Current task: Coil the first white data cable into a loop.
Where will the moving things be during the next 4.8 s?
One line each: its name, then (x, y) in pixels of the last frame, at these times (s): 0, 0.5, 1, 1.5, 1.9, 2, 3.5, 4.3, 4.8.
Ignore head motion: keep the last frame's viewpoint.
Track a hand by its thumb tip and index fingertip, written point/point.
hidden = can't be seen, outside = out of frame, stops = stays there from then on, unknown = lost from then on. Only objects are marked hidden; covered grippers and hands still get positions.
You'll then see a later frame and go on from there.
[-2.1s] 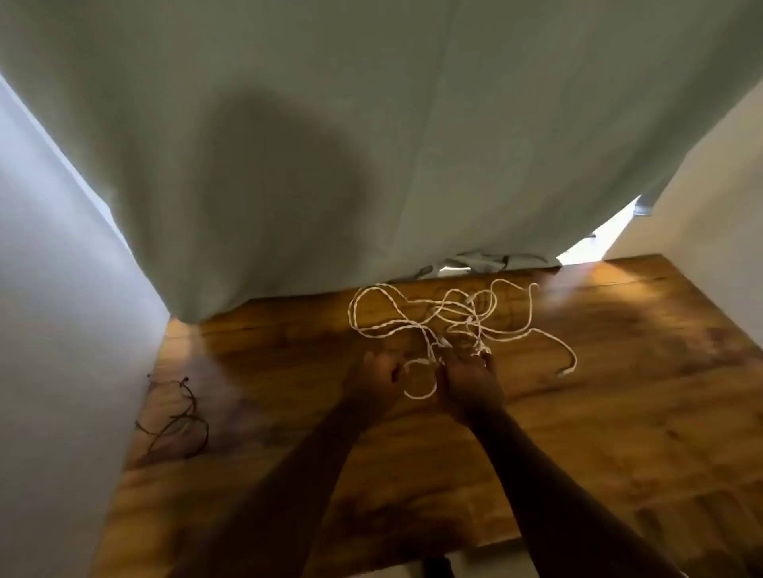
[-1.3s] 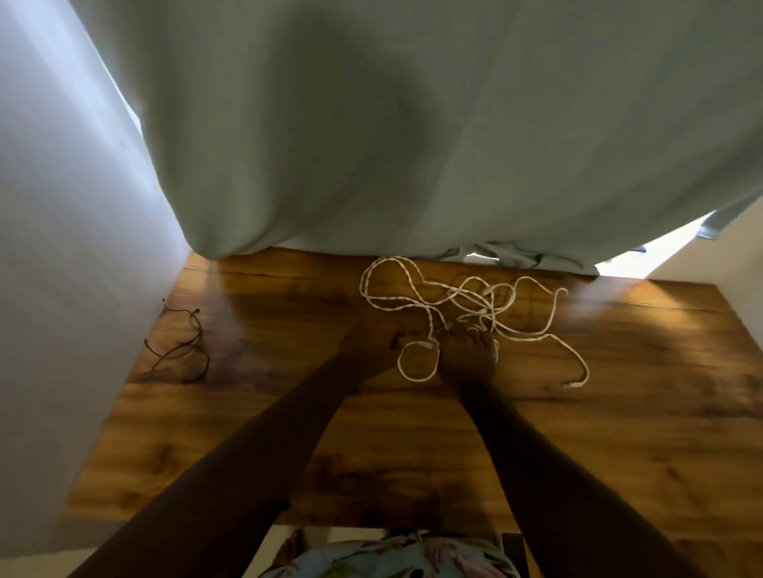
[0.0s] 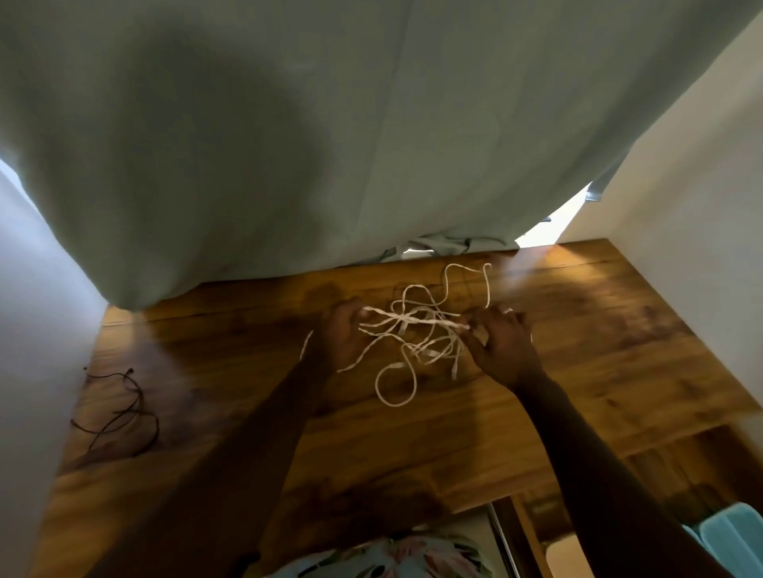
white twisted data cable: (408, 318) (412, 274) (402, 256) (397, 256) (404, 250) (410, 252) (407, 281) (399, 281) (412, 295)
left hand: (360, 310)/(365, 307) (347, 298)/(343, 282) (429, 311)/(409, 292) (416, 295)/(419, 299) (403, 284)/(395, 282) (401, 275)/(392, 270) (402, 256)/(426, 274) (379, 211)/(396, 207) (412, 256)/(409, 284)
right hand: (461, 327)/(461, 324) (466, 269)/(462, 276) (437, 205)/(431, 211) (449, 202)/(440, 211) (455, 221)/(438, 226) (450, 243)/(425, 251) (446, 259)/(433, 255) (394, 312)/(398, 318) (419, 295)/(416, 293)

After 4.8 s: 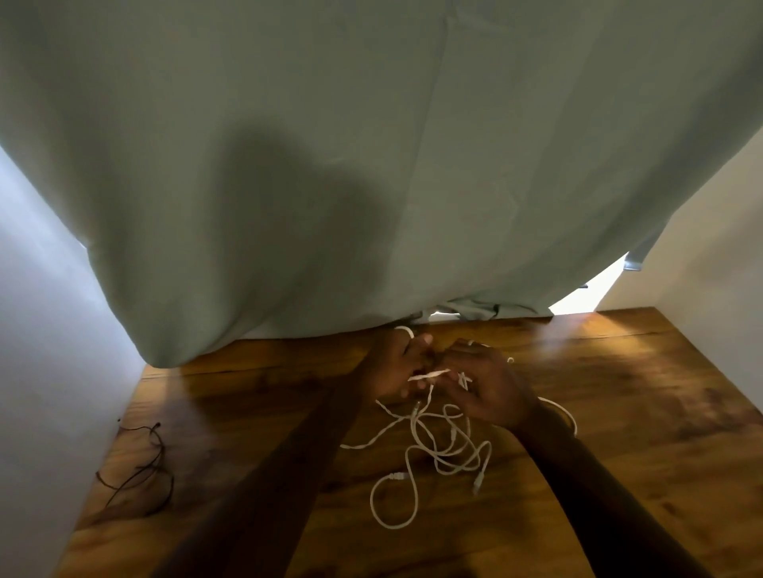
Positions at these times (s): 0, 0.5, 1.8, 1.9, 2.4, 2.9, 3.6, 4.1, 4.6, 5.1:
white twisted data cable: (424, 374) (425, 372) (388, 364) (385, 359) (406, 372) (402, 375) (400, 322) (377, 332) (413, 344) (404, 358)
left hand: (427, 332)/(424, 360) (444, 318)/(441, 364) (380, 302)/(406, 303) (381, 305)/(399, 306) (406, 339)/(404, 380) (408, 328)/(400, 366) (372, 285)/(410, 289) (379, 286)/(396, 288) (407, 326)/(409, 354) (398, 316)/(396, 355)
right hand: (432, 374)/(430, 372) (438, 361)/(428, 358) (381, 438)/(398, 448) (392, 433)/(404, 440) (401, 374)/(405, 364) (396, 352)/(405, 362) (419, 367)/(413, 392) (388, 396)/(397, 405) (417, 340)/(421, 337) (416, 336)/(404, 360)

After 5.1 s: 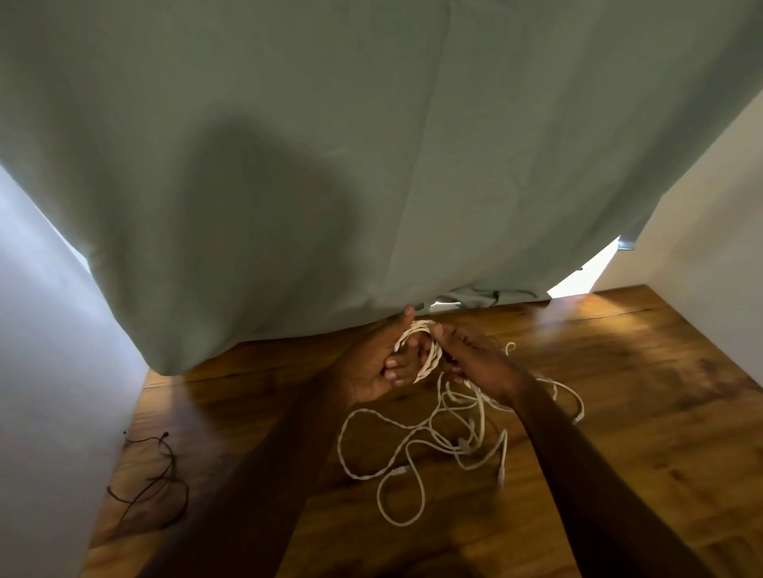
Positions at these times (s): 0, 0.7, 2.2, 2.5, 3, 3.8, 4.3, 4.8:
white twisted data cable: (422, 348) (415, 349) (386, 314) (402, 329) (408, 335) (407, 332) (404, 314) (377, 307)
left hand: (413, 307)/(415, 345) (415, 322)/(407, 345) (382, 297)/(378, 311) (403, 309)/(405, 345) (400, 313)/(398, 336) (389, 293)/(398, 323) (382, 288)/(412, 294) (376, 283)/(381, 288)
right hand: (432, 325)/(421, 350) (431, 330)/(434, 349) (447, 321)/(428, 306) (441, 292)/(422, 282) (410, 333)/(403, 312) (422, 304)/(403, 316) (421, 364)/(412, 344) (417, 405)/(412, 397)

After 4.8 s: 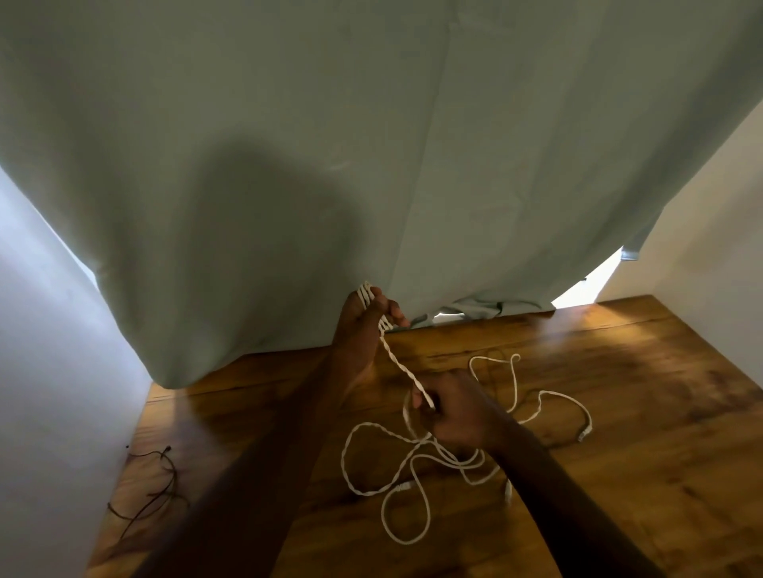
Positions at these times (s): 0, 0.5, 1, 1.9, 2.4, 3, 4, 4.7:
white twisted data cable: (380, 319) (401, 342) (415, 362) (397, 338) (406, 350) (391, 370) (324, 389) (214, 472)
left hand: (380, 296)/(385, 300) (398, 336)/(405, 345) (405, 334)/(405, 362) (405, 320)/(406, 326) (410, 360)/(407, 332) (399, 344)/(387, 376) (306, 355)/(328, 388) (202, 440)/(226, 453)
right hand: (421, 419)/(416, 411) (444, 330)/(438, 332) (440, 334)/(433, 339) (411, 427)/(393, 387) (405, 384)/(402, 386) (401, 343)/(406, 349) (338, 334)/(332, 377) (222, 421)/(214, 445)

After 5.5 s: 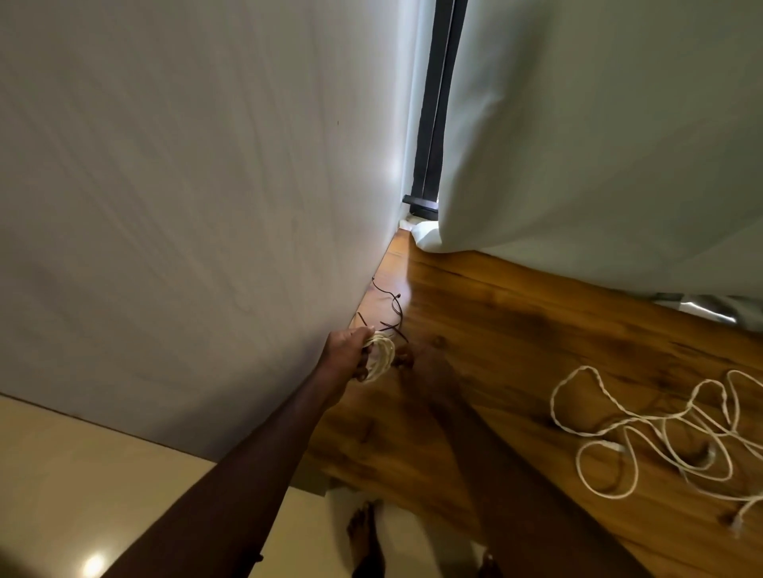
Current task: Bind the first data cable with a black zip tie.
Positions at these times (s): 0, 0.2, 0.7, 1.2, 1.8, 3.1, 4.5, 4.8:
white twisted data cable: (377, 356) (372, 358) (395, 345) (518, 323) (652, 290) (725, 323) (761, 354) outside
black zip tie: (402, 337) (402, 339) (419, 345) (578, 312) (685, 323) outside outside outside
left hand: (371, 330)/(373, 345) (366, 333)/(366, 347) (389, 317)/(387, 333) (513, 288)/(512, 311) (646, 243)/(645, 279) (739, 288)/(758, 309) outside outside
right hand: (402, 362)/(391, 354) (401, 364)/(388, 358) (419, 366)/(413, 363) (584, 335)/(574, 339) (715, 340)/(699, 350) (760, 298)/outside outside outside

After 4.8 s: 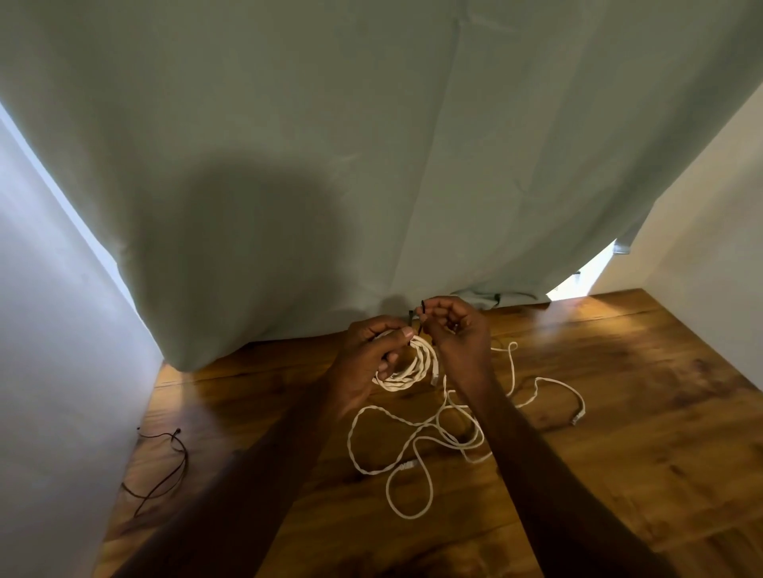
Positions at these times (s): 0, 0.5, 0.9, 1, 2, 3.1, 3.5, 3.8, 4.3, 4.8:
white twisted data cable: (408, 365) (405, 365) (402, 365) (401, 367) (396, 373) (389, 368) (391, 370) (389, 370) (379, 363) (386, 362)
black zip tie: (418, 316) (413, 322) (410, 323) (411, 325) (405, 334) (397, 337) (399, 337) (401, 335) (396, 326) (403, 300)
left hand: (411, 330)/(415, 334) (411, 334)/(416, 339) (408, 334)/(415, 339) (408, 335)/(415, 340) (406, 340)/(411, 345) (392, 334)/(398, 335) (396, 334)/(400, 341) (390, 333)/(382, 332) (384, 335)/(391, 329) (391, 324)/(394, 323)
right hand: (424, 315)/(423, 304) (419, 324)/(415, 316) (417, 322)/(412, 314) (417, 322)/(412, 314) (410, 322)/(404, 323) (408, 333)/(407, 330) (407, 332)/(399, 325) (412, 323)/(406, 322) (406, 314)/(399, 317) (409, 291)/(399, 306)

